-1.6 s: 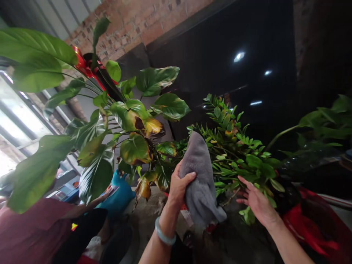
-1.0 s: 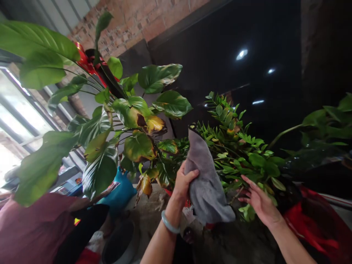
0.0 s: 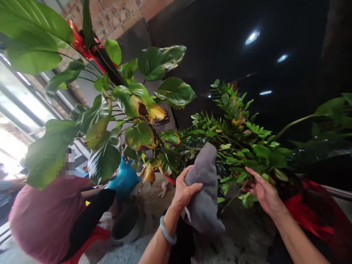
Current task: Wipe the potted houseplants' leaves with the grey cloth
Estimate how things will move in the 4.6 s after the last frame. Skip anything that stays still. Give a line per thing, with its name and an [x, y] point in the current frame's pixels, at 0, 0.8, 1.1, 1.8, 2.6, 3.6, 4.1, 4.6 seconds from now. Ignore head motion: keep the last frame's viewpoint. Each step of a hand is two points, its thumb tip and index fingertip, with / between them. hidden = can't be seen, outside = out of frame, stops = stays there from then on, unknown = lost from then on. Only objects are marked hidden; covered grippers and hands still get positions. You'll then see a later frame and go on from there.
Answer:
grey cloth: [204, 189] [204, 224] [180, 190] [193, 221] [181, 198] [211, 205] [210, 205] [206, 197]
left hand: [203, 188]/[199, 171] [201, 218]/[199, 194] [177, 182]/[169, 172] [190, 208]/[186, 193] [178, 184]/[173, 177] [205, 201]/[200, 179] [209, 188]/[206, 168] [207, 184]/[208, 165]
right hand: [253, 174]/[244, 167] [256, 175]/[247, 169] [254, 174]/[247, 170] [252, 175]/[246, 170] [254, 175]/[247, 170] stops

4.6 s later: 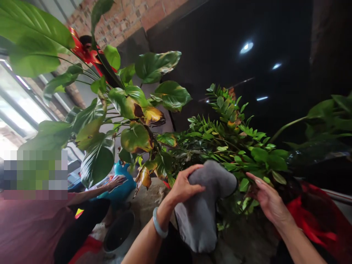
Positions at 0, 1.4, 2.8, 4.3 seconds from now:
grey cloth: [202, 201] [183, 204] [163, 190] [199, 219]
left hand: [204, 187]/[204, 167] [178, 197]/[172, 184] [159, 179]/[158, 176] unknown
right hand: [253, 180]/[246, 175] [244, 182]/[241, 176] [202, 190]/[202, 181] [197, 229]/[198, 212]

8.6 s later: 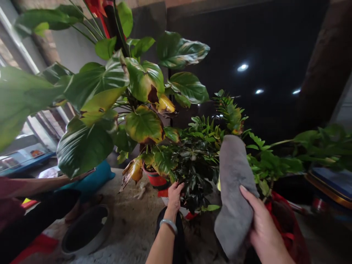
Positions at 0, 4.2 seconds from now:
grey cloth: [235, 194] [225, 183]
left hand: [185, 183]/[184, 181] [179, 185]/[176, 185]
right hand: [234, 190]/[232, 189] [227, 180]/[227, 178]

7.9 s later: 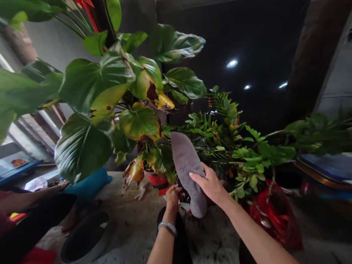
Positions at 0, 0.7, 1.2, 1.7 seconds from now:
grey cloth: [189, 171] [201, 204] [198, 212] [223, 223]
right hand: [192, 176]/[190, 171] [198, 200]/[196, 195] [195, 204]/[192, 200] [225, 199]/[223, 201]

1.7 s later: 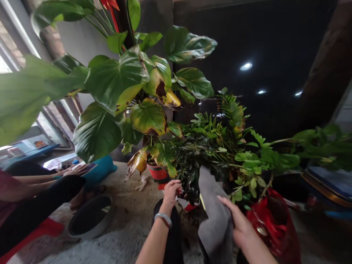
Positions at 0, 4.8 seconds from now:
grey cloth: [215, 216] [176, 174]
right hand: [219, 195]/[217, 197] [180, 173]/[179, 173]

